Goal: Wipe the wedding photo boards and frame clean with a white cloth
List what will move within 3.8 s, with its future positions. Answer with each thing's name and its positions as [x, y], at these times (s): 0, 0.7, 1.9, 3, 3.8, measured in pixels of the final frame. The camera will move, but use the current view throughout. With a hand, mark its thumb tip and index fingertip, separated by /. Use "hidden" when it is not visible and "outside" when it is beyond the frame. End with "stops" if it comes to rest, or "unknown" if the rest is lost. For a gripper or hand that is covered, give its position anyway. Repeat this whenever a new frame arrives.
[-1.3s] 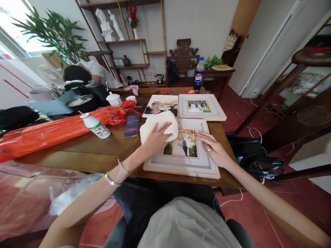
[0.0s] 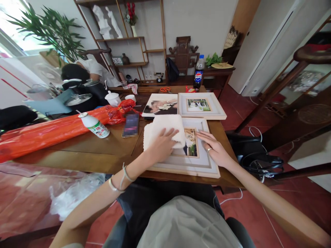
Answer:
white cleaning cloth: [164, 132] [166, 122] [184, 122] [179, 152] [163, 145]
left hand: [172, 148]/[177, 144] [176, 135]/[177, 131] [183, 136]/[192, 134] [189, 173]/[192, 167] [172, 158]/[180, 155]

